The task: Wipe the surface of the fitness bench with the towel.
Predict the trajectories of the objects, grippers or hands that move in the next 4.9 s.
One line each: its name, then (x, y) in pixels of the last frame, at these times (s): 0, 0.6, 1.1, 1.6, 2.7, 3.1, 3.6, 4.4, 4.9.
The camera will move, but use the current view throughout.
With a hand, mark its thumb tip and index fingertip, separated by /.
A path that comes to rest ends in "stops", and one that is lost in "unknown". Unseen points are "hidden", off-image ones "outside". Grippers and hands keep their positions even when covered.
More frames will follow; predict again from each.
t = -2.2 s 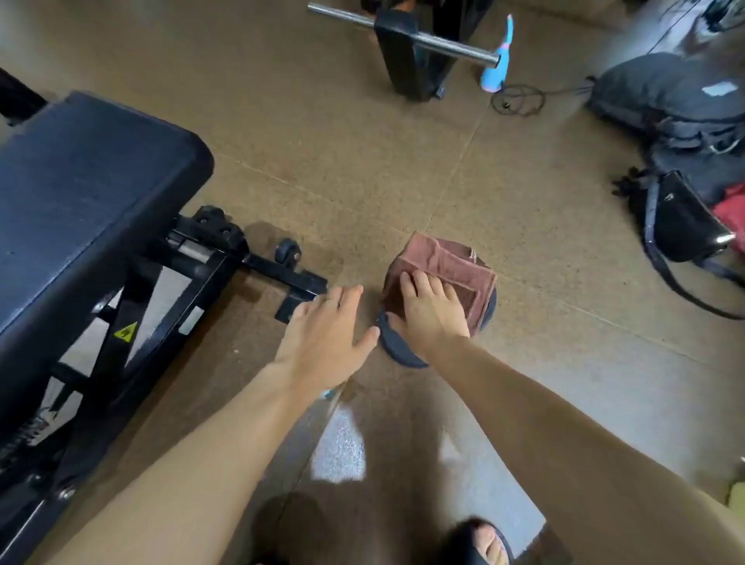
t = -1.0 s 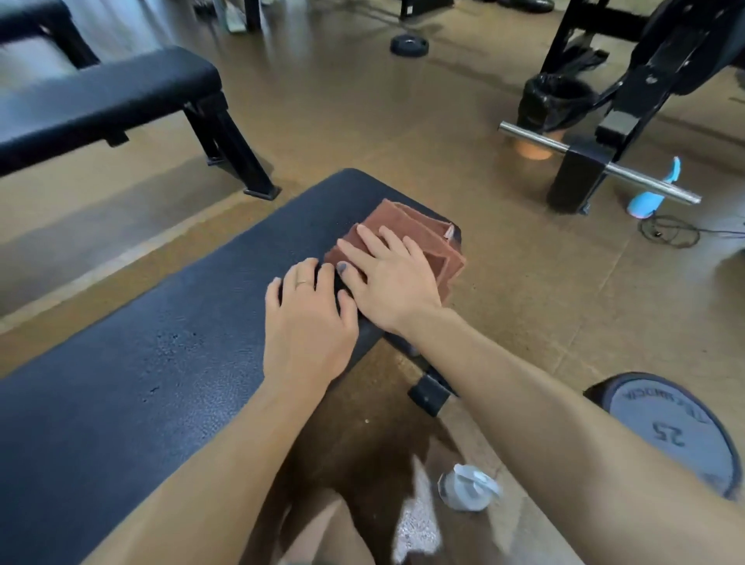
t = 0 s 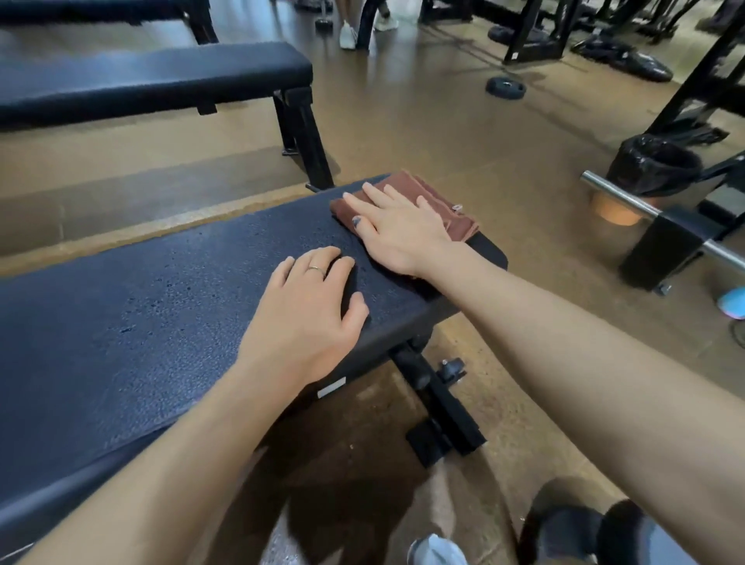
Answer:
brown folded towel: (405, 214) (417, 226) (367, 208) (467, 253) (457, 241) (418, 274) (354, 305) (380, 251) (272, 237)
left hand: (357, 292)/(348, 262) (358, 295)/(349, 259) (345, 293)/(328, 277) (350, 296)/(331, 277) (347, 290)/(329, 285) (333, 290)/(323, 283) (248, 318)/(237, 310) (243, 323)/(241, 307) (237, 325)/(228, 309)
right hand: (361, 216)/(349, 195) (375, 217)/(360, 198) (326, 196)/(310, 187) (428, 242)/(415, 219) (448, 209)/(438, 192) (367, 292)/(350, 267) (301, 325)/(289, 293) (337, 234)/(323, 214) (221, 228)/(203, 218)

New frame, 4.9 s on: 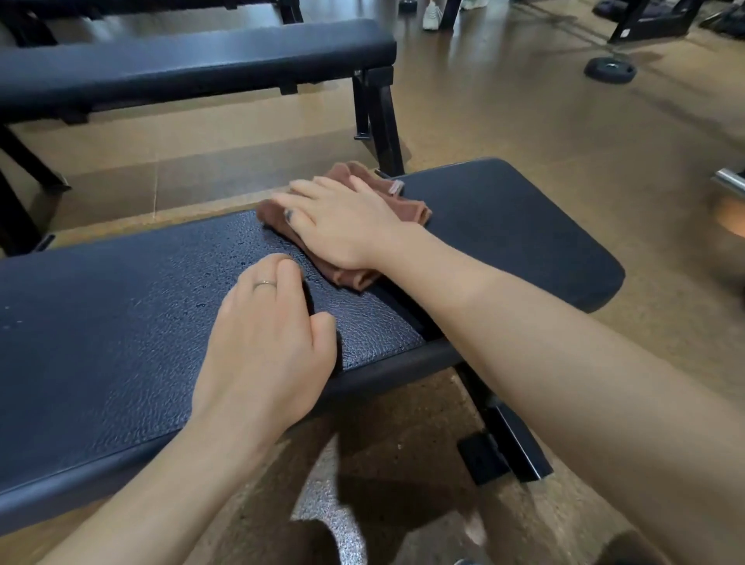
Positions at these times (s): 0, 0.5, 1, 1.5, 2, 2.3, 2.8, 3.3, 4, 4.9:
brown folded towel: (346, 221) (476, 184) (405, 203) (373, 226) (424, 291) (318, 334) (455, 285) (339, 341) (250, 347) (242, 301)
left hand: (306, 314)/(297, 295) (308, 311)/(300, 298) (308, 316)/(301, 298) (308, 307)/(298, 294) (302, 299)/(297, 293) (109, 358)/(118, 340) (123, 357)/(122, 347) (113, 360)/(117, 349) (18, 386)/(43, 350) (13, 397)/(29, 381)
right hand: (297, 208)/(279, 196) (431, 162)/(432, 172) (357, 182)/(347, 172) (314, 224)/(300, 197) (349, 279)/(342, 238) (227, 349)/(225, 293) (385, 268)/(379, 231) (272, 329)/(265, 286) (176, 333)/(179, 284) (169, 291)/(188, 247)

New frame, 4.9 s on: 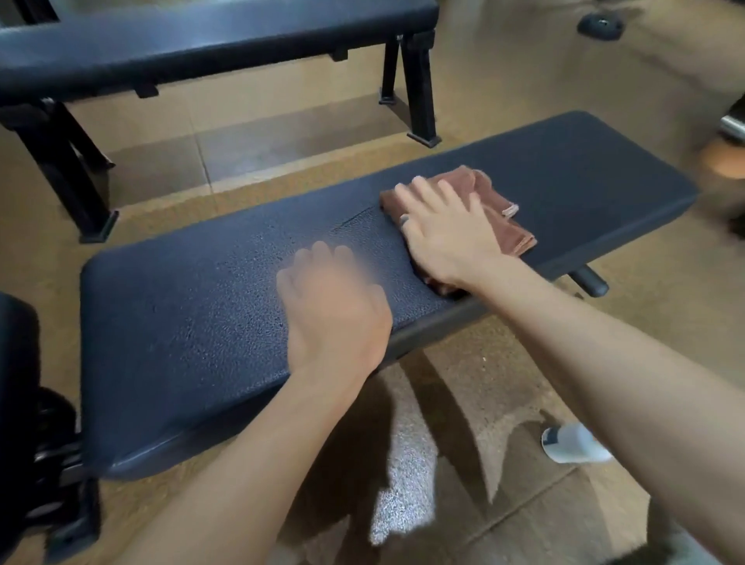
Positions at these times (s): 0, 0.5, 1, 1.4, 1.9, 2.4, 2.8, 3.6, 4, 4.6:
brown folded towel: (459, 221) (345, 206) (502, 161) (350, 201) (459, 174) (364, 205) (392, 281) (230, 240) (411, 191) (295, 283)
left hand: (352, 286)/(341, 281) (351, 289)/(333, 282) (357, 286)/(335, 281) (358, 285)/(337, 278) (359, 285)/(337, 281) (208, 341)/(171, 321) (212, 340)/(176, 313) (214, 340)/(170, 322) (213, 343)/(174, 328) (192, 351)/(162, 320)
right hand: (407, 218)/(399, 188) (300, 204)/(281, 187) (471, 144)/(459, 143) (306, 209)/(296, 197) (414, 166)/(405, 154) (313, 208)/(294, 185) (340, 298)/(301, 272) (173, 242)/(155, 231) (358, 181)/(346, 169) (247, 311)/(207, 289)

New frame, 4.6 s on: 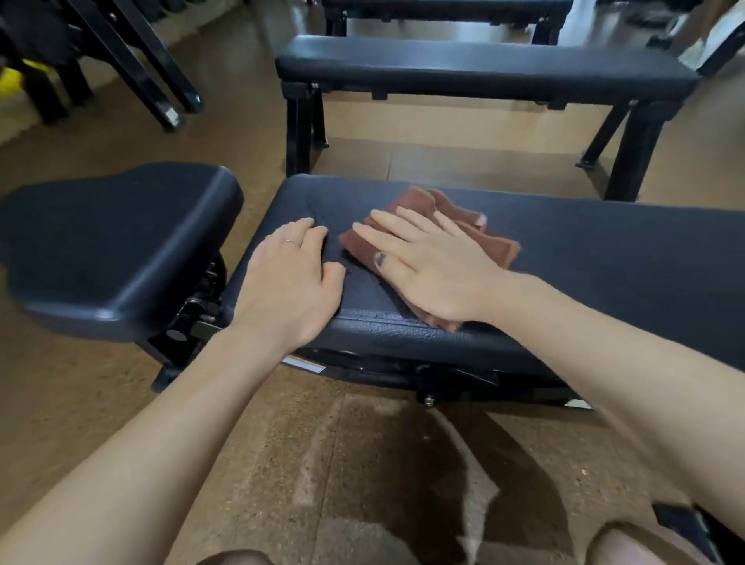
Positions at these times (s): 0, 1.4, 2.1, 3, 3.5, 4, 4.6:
brown folded towel: (431, 249) (387, 294) (356, 291) (308, 202) (290, 269) (330, 198) (338, 230)
left hand: (327, 259)/(317, 233) (256, 256)/(264, 222) (173, 266)/(158, 232) (173, 275)/(143, 238) stops
right hand: (382, 250)/(360, 223) (366, 344)/(316, 326) (327, 346)/(288, 308) (255, 193)/(282, 211) (206, 294)/(230, 307) (281, 176)/(281, 178) (265, 246)/(262, 215)

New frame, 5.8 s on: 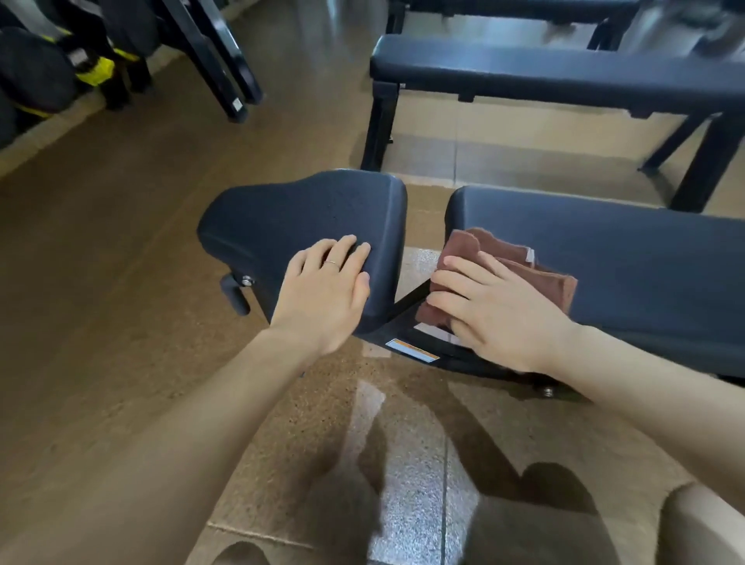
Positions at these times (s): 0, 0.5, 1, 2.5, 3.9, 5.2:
brown folded towel: (495, 282) (476, 224) (381, 238) (380, 234) (352, 262) (360, 189)
left hand: (358, 273)/(356, 250) (357, 271)/(358, 247) (288, 216)/(274, 201) (309, 211)/(301, 193) (250, 197)/(244, 186) (225, 205)/(228, 186)
right hand: (452, 317)/(439, 304) (431, 216)/(434, 225) (351, 223)/(351, 196) (364, 207)/(377, 184) (320, 270)/(317, 238) (317, 159)/(323, 164)

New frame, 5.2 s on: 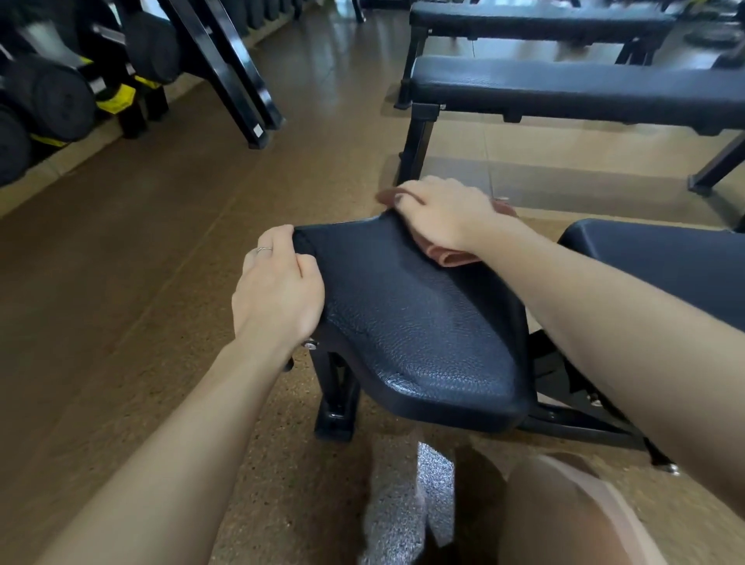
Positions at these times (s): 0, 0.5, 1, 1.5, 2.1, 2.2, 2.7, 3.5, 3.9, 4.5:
brown folded towel: (448, 225) (478, 282) (463, 314) (371, 258) (352, 291) (348, 289) (367, 313) (440, 230) (348, 247) (473, 267)
left hand: (291, 250)/(290, 224) (298, 252)/(288, 224) (298, 252)/(287, 224) (259, 270)/(257, 253) (259, 298)/(256, 259) (259, 305)/(257, 265) (291, 325)/(247, 266) (351, 333)/(269, 250) (355, 328)/(264, 248) (371, 308)/(288, 246)
right hand: (400, 190)/(397, 194) (438, 259)/(424, 230) (410, 309)/(397, 265) (297, 245)/(293, 215) (295, 306)/(264, 268) (295, 311)/(259, 269) (313, 328)/(282, 305) (392, 203)/(392, 197) (274, 224)/(277, 231) (440, 235)/(436, 212)

